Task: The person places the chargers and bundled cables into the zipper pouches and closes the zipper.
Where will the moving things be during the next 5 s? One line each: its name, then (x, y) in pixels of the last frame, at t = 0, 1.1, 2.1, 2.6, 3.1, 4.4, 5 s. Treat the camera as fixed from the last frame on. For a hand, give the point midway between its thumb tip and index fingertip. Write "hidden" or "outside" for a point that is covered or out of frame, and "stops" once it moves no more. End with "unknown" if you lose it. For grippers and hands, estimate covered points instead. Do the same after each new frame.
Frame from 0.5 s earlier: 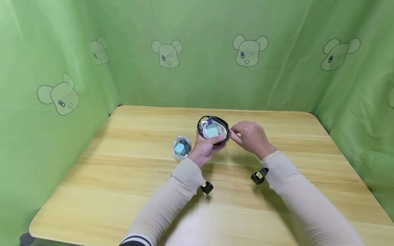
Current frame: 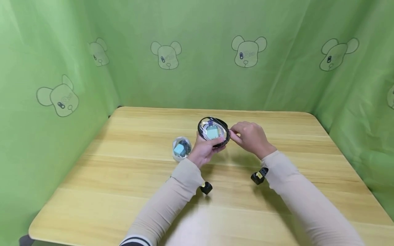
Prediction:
right hand: (240, 131) (241, 132) (241, 133) (238, 136) (234, 139) (241, 135) (242, 134)

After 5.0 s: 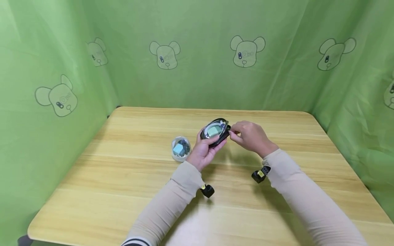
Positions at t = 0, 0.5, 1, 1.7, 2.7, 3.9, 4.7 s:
round black zipper pouch containing a teal charger and white cable: (215, 131) (216, 132) (216, 133) (216, 134) (211, 130) stops
left hand: (222, 132) (222, 133) (222, 134) (223, 134) (214, 127) (223, 129) (224, 130)
right hand: (241, 133) (242, 132) (243, 131) (243, 129) (234, 136) (231, 139) (235, 138)

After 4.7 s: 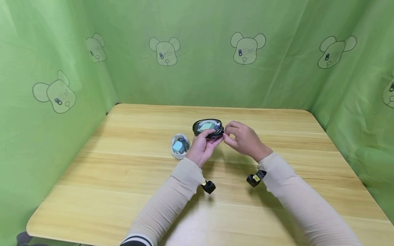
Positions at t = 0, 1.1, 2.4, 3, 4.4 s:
right hand: (234, 136) (240, 132) (236, 132) (237, 132) (247, 133)

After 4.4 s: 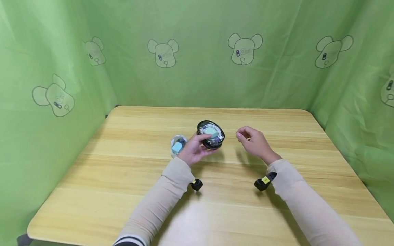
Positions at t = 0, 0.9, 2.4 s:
round black zipper pouch containing a teal charger and white cable: (211, 134) (218, 144) (212, 147)
left hand: (219, 131) (225, 142) (217, 144)
right hand: (245, 134) (256, 136) (254, 139)

